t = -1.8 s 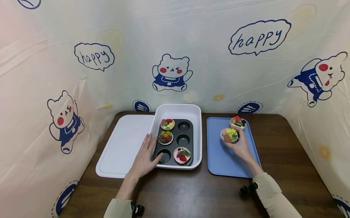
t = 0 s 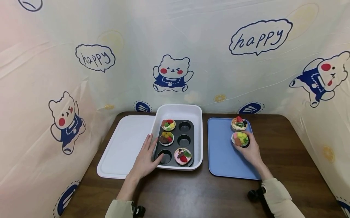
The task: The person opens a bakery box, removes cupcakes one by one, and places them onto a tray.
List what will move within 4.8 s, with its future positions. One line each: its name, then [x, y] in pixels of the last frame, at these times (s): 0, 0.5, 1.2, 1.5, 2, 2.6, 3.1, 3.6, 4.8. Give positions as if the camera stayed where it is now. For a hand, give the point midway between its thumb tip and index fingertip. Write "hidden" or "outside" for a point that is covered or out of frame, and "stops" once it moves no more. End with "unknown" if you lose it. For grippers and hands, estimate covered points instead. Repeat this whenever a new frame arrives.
right hand: [235, 139] [236, 139] [238, 138] [237, 137] [234, 136] [225, 138] [215, 139] [202, 143] [182, 151]

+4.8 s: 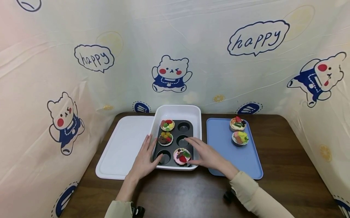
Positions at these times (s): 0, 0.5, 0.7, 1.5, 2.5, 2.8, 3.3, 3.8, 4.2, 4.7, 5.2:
pink cupcake with strawberry and green leaf: [182, 156] [182, 156] [182, 156] [182, 156] [184, 155] [184, 155] [183, 153] [185, 150] [185, 148] [192, 147] [204, 147]
right hand: [181, 151] [176, 154] [175, 155] [174, 155] [176, 157] [175, 155] [175, 153] [176, 150] [176, 147] [183, 146] [196, 146]

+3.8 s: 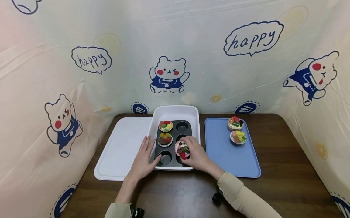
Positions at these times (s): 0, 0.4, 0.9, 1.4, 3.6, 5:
pink cupcake with strawberry and green leaf: [183, 150] [184, 148] [191, 147] [202, 147] [241, 155] [241, 157]
right hand: [175, 150] [174, 148] [182, 147] [194, 146] [233, 154] [232, 152]

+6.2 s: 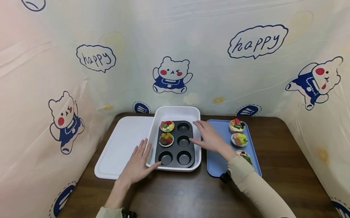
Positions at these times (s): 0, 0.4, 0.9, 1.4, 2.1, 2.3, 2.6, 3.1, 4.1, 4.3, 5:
yellow cupcake with red and green fruit: [167, 127] [167, 127] [167, 127] [167, 126] [167, 126] [167, 126] [166, 126] [167, 125] [181, 118] [182, 117] [190, 113]
right hand: [187, 131] [178, 129] [164, 126] [162, 124] [162, 127] [163, 125] [162, 127] [163, 126] [175, 117] [177, 117] [182, 112]

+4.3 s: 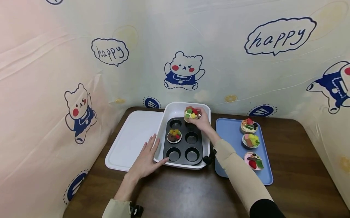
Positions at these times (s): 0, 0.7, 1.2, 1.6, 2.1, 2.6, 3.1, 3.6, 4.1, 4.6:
yellow cupcake with red and green fruit: [192, 114] [200, 110] [214, 113] [225, 116] [227, 119] [226, 122] [224, 124] stops
right hand: [187, 114] [192, 109] [207, 112] [218, 116] [222, 118] [221, 121] [220, 124] [220, 124] [212, 121] [194, 126]

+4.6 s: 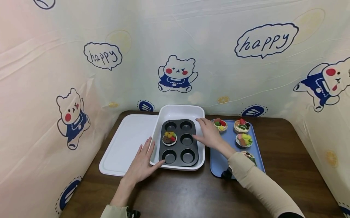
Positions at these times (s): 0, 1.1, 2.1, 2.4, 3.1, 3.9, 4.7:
chocolate cupcake with orange and red fruit: [170, 138] [168, 139] [169, 138] [170, 137] [174, 132] [185, 127] [211, 130]
right hand: [189, 127] [162, 139] [161, 139] [162, 137] [167, 132] [178, 127] [205, 130]

